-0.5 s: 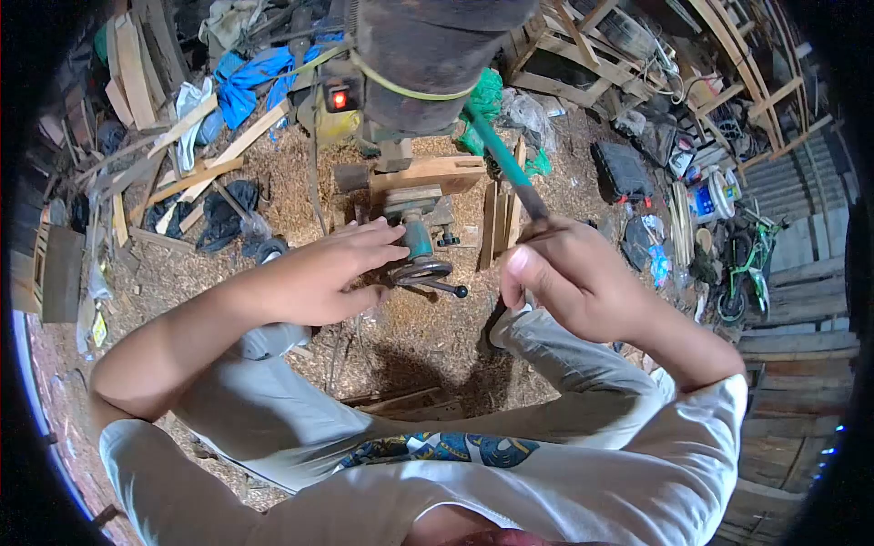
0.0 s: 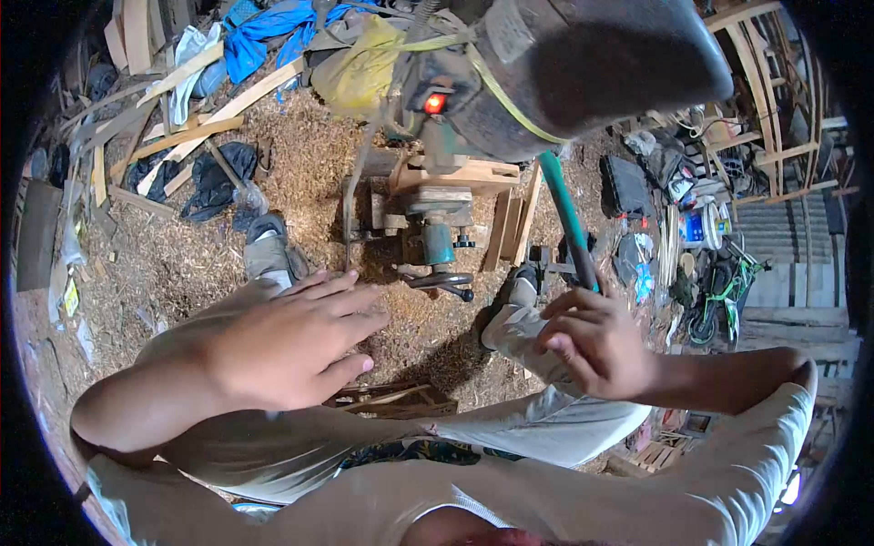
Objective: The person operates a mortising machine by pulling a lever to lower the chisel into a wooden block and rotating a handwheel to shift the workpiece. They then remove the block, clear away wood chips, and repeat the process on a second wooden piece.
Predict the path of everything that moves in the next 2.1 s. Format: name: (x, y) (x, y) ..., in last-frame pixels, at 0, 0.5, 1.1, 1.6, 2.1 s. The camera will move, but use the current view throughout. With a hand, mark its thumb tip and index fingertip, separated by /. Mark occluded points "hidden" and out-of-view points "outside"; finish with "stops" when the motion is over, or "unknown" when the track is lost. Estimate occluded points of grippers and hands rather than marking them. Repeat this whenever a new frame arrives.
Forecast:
green machine lever with black grip: (569, 225) (501, 225) (505, 223) (582, 257) (756, 239)
left hand: (362, 364)/(383, 312) (343, 379)/(358, 323) (374, 379)/(378, 336) (408, 376)/(401, 324) (452, 387)/(450, 335)
right hand: (547, 345)/(547, 343) (454, 313)/(460, 310) (457, 319)/(467, 317) (519, 364)/(527, 349) (798, 258)/(783, 193)

